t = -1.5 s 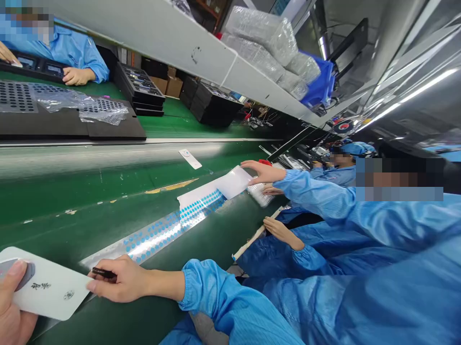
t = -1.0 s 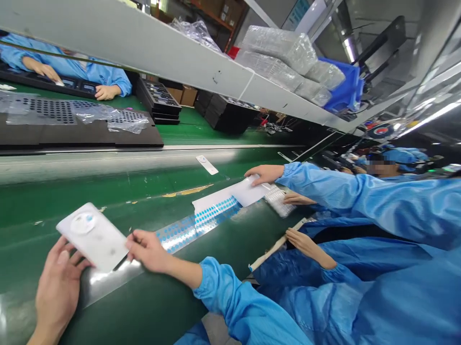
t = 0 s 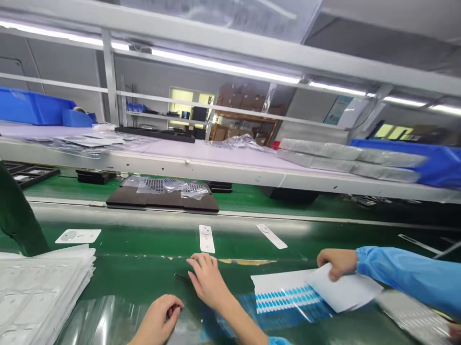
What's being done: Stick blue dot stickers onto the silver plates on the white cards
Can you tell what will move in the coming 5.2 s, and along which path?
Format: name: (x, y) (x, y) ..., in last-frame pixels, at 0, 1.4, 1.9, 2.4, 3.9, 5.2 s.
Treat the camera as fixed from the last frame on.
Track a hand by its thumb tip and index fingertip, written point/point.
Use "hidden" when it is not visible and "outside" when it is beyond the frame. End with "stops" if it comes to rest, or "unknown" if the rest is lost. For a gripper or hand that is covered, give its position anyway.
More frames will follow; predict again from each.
small cutting blade: hidden (208, 316) (198, 314) (194, 316) (190, 288) hidden
empty clear film piece: (115, 321) (115, 321) (115, 321) (115, 321) (135, 305) outside
left hand: (180, 307)/(183, 313) (179, 310)/(177, 316) (179, 312)/(176, 321) (182, 312)/(178, 326) (179, 304)/(176, 314) outside
right hand: (194, 270)/(188, 260) (201, 308)/(199, 317) (193, 309)/(193, 316) (190, 312)/(191, 319) (192, 287)/(188, 293) unknown

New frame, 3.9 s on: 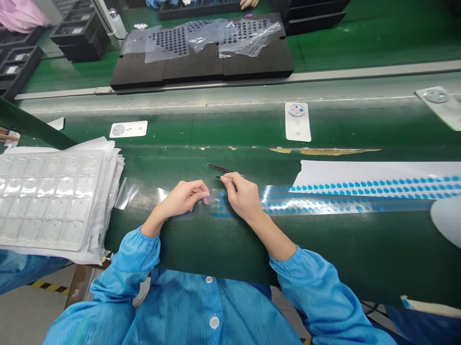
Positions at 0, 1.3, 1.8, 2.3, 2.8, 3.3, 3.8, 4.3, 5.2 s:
small cutting blade: (223, 178) hidden hidden (296, 204) (365, 224) (312, 228) stops
roll of blue dot stickers: (448, 220) (448, 220) (448, 220) (448, 220) (448, 220) (448, 220) outside hidden hidden
empty clear film piece: (158, 196) (126, 251) hidden hidden hidden hidden hidden hidden hidden
left hand: (209, 193)/(206, 199) (125, 285)/(128, 291) (125, 299)/(120, 302) (195, 283)/(207, 279) (305, 199)/(309, 180) (298, 213)/(306, 191) (317, 207)/(327, 184) (364, 219)/(407, 178) outside

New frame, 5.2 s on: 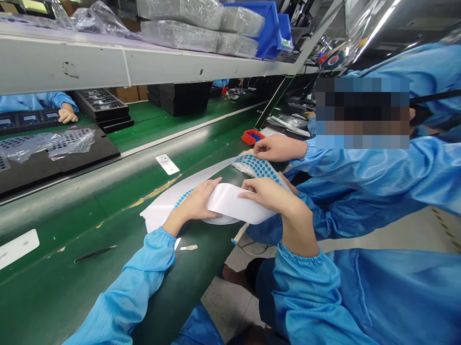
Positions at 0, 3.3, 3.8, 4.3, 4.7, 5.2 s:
roll of blue dot stickers: (234, 203) (247, 201) (250, 199) (250, 201) (249, 199) (251, 206)
clear film strip with blue dots: (256, 167) (256, 167) (214, 196) (216, 194) (220, 186) (221, 187)
white backing paper piece: (169, 203) (169, 203) (131, 238) (134, 238) (130, 235) (129, 238)
left hand: (219, 217)/(224, 178) (201, 297)/(197, 302) (211, 227)/(201, 213) (221, 216)/(214, 212) (194, 226)/(194, 223) (194, 234)/(198, 225)
right hand: (238, 194)/(245, 197) (237, 221)/(233, 219) (225, 209)/(219, 211) (230, 221)/(251, 218) (255, 199)/(251, 202) (251, 207)/(251, 201)

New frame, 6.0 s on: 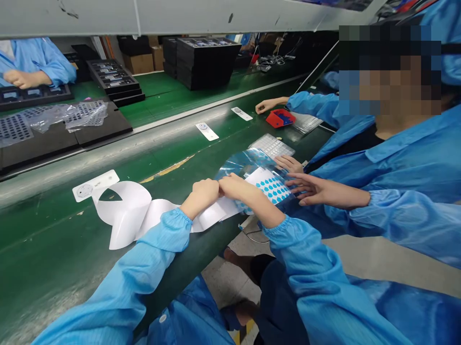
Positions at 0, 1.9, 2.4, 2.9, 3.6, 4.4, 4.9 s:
roll of blue dot stickers: (267, 189) (267, 189) (267, 189) (251, 197) (227, 169) (40, 338) outside
clear film strip with blue dots: (238, 167) (225, 180) (225, 180) (225, 180) (225, 180) (184, 200) (201, 181)
right hand: (222, 190)/(222, 195) outside (146, 247)/(142, 244) (286, 176)/(290, 172) (233, 182)/(236, 171) (208, 181)/(210, 180) (238, 130)/(235, 128)

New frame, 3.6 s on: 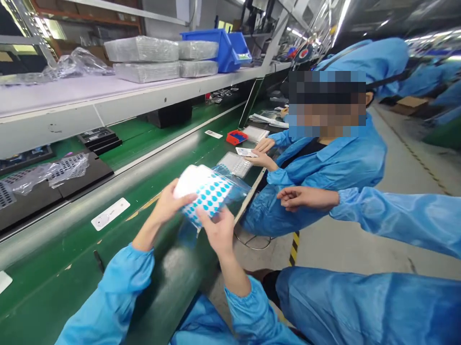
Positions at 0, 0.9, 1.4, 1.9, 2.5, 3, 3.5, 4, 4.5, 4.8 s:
roll of blue dot stickers: (202, 194) outside outside outside outside outside outside outside stops
clear film strip with blue dots: (232, 187) (168, 233) (181, 209) (182, 219) (183, 233) (189, 224) (187, 217) (182, 219) (175, 235) (187, 228)
left hand: (198, 197)/(190, 185) outside outside outside outside outside outside outside (134, 318)/(134, 286) (172, 300)/(162, 258)
right hand: (197, 209)/(201, 198) (188, 208)/(189, 206) (200, 163)/(198, 162) unknown

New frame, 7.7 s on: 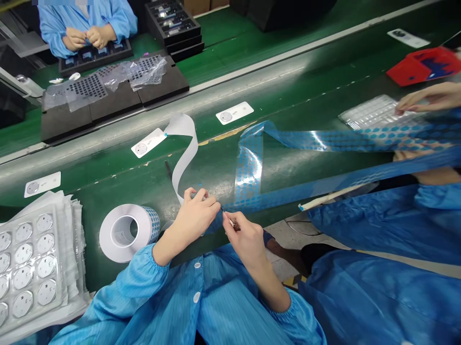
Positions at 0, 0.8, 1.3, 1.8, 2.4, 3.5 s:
small cutting blade: (230, 219) (233, 219) (235, 220) (236, 227) hidden hidden
left hand: (216, 211)/(212, 213) (221, 205)/(216, 208) (224, 206)/(218, 208) (223, 202)/(218, 204) (222, 211)/(220, 219) (143, 271)/(137, 249)
right hand: (225, 216)/(224, 221) (229, 216)/(228, 219) (231, 219)/(231, 223) (236, 227)/(235, 232) (261, 198)/(253, 201) (214, 132)/(211, 125)

